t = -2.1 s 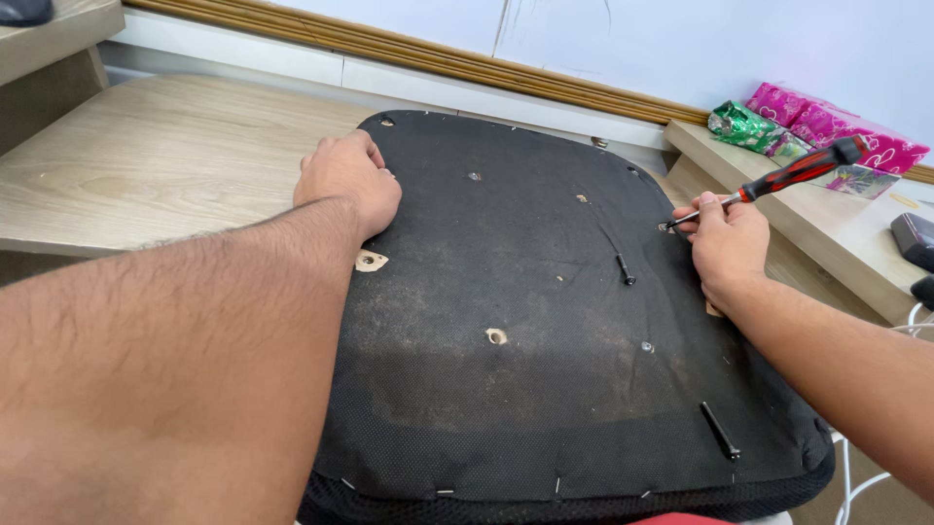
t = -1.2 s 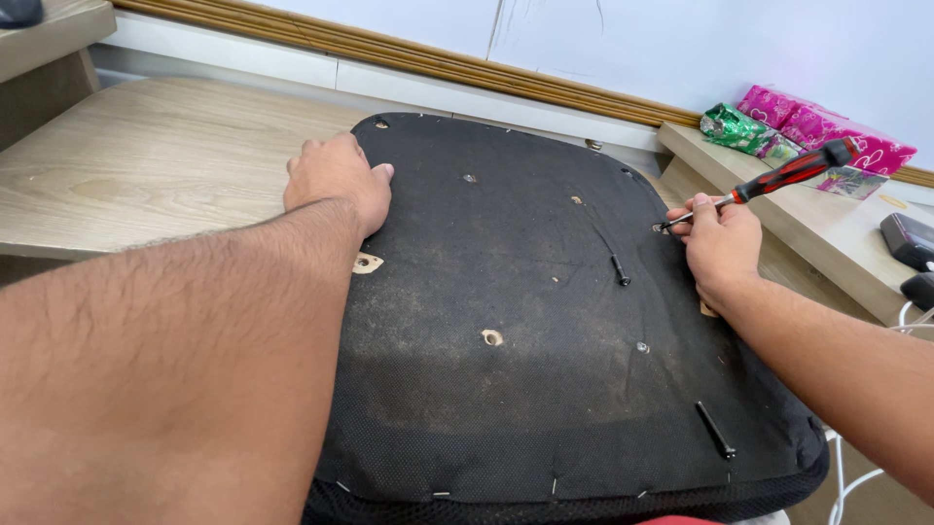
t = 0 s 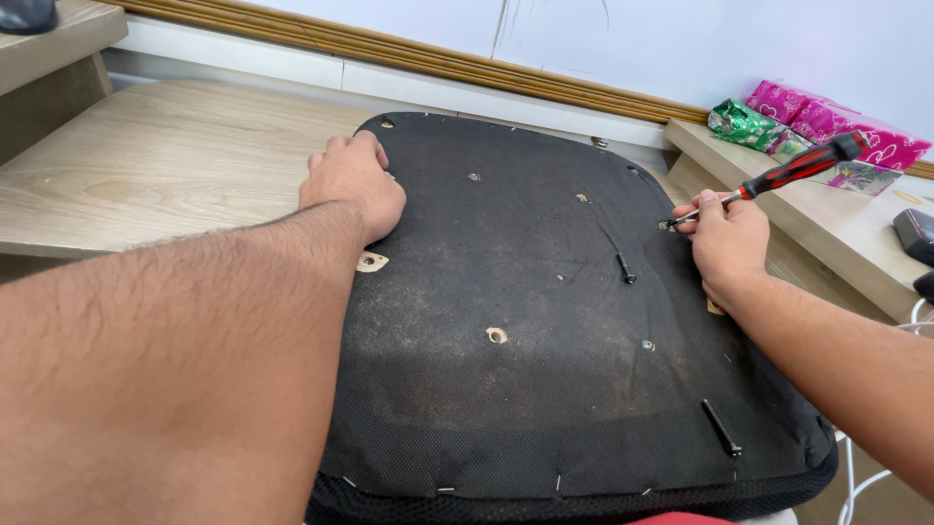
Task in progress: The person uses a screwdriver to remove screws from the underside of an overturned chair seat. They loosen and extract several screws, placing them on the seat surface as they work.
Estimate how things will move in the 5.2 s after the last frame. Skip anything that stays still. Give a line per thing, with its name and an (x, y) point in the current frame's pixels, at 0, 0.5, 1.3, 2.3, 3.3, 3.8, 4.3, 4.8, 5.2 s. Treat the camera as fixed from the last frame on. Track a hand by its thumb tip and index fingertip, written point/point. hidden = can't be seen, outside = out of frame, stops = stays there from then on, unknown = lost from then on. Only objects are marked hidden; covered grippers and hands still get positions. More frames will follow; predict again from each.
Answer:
left hand: (383, 185)/(378, 166) (389, 176)/(367, 173) (390, 180)/(370, 175) (364, 180)/(380, 174) (379, 184)/(364, 187) (399, 165)/(370, 173) (402, 169)/(361, 179) (561, 248)/(531, 215) (558, 259)/(534, 229)
right hand: (707, 191)/(696, 202) (708, 192)/(696, 203) (707, 195)/(693, 205) (707, 195)/(695, 205) (708, 196)/(696, 206) (708, 196)/(697, 204) (709, 194)/(696, 204) (706, 193)/(702, 198) (719, 189)/(715, 193)

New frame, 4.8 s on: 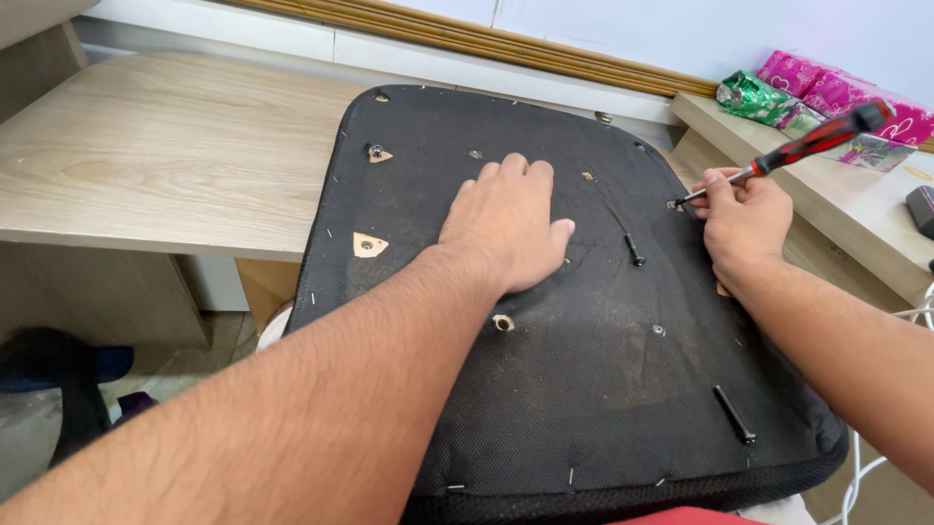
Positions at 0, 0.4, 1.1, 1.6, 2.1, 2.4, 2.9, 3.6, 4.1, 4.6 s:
red and black screwdriver: (782, 156) (797, 153) (786, 143) (782, 139) (746, 130) (636, 172) (543, 191) stops
left hand: (567, 225)/(536, 191) (562, 237)/(538, 206) (562, 238)/(539, 210) (563, 239)/(538, 210) (560, 238)/(536, 209) (560, 239)/(535, 203) (567, 248)/(561, 183) (568, 249)/(557, 198) stops
right hand: (714, 172)/(709, 177) (727, 167)/(722, 172) (724, 176)/(724, 165) (719, 176)/(725, 159) (718, 170)/(714, 155) (650, 189)/(649, 184) (671, 194)/(694, 203) (681, 202)/(682, 197) (701, 209)/(697, 202) (703, 199)/(702, 209)

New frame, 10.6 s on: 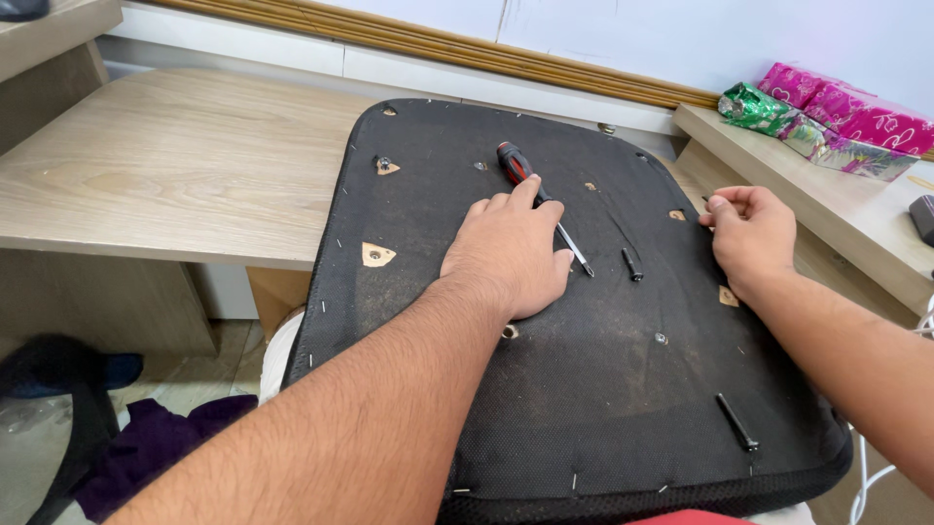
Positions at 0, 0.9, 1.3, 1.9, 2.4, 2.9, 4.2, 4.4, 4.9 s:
red and black screwdriver: (541, 200) (541, 200) (537, 197) (547, 173) (534, 186) stops
black screw: (706, 203) (681, 206) (628, 179) (594, 153) (575, 156) (576, 153) (576, 157) (576, 157) hidden
left hand: (563, 257)/(549, 206) (552, 254)/(548, 203) (535, 222)/(524, 186) (534, 157)/(518, 124) (575, 186)/(562, 148) (578, 190)/(563, 165) stops
right hand: (714, 198)/(715, 196) (683, 212)/(682, 202) (631, 178)/(635, 169) (600, 151)/(600, 143) (579, 159)/(581, 150) (585, 156)/(582, 152) (581, 161)/(580, 153) (581, 161)/(579, 151) (580, 160)/(587, 158)

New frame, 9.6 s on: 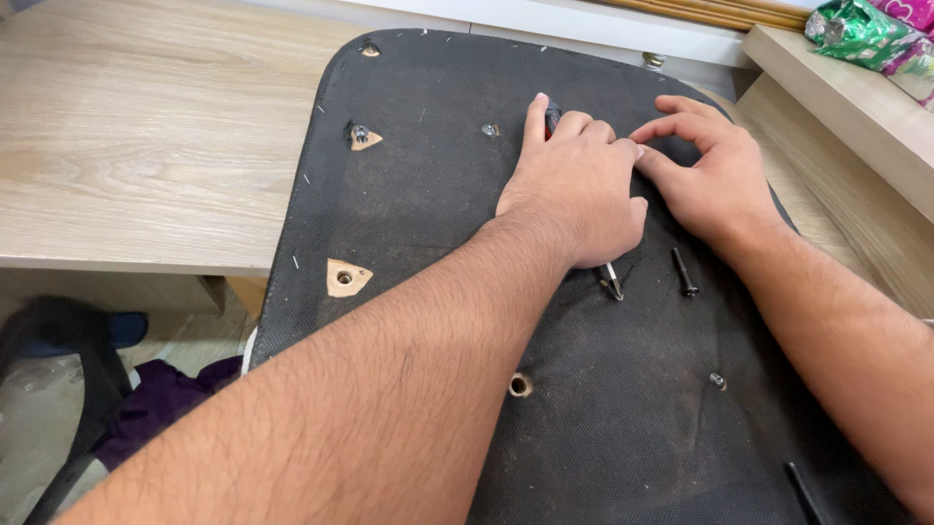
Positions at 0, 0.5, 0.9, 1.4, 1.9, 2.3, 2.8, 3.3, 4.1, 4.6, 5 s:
right hand: (640, 158)/(641, 143) (641, 151)/(644, 142) (640, 159)/(641, 144) (643, 151)/(652, 143) (642, 159)/(643, 143) (642, 159)/(644, 145) (643, 161)/(641, 142) (644, 163)/(642, 144) (645, 162)/(643, 144) (651, 155)/(656, 154) (643, 159)/(640, 142)

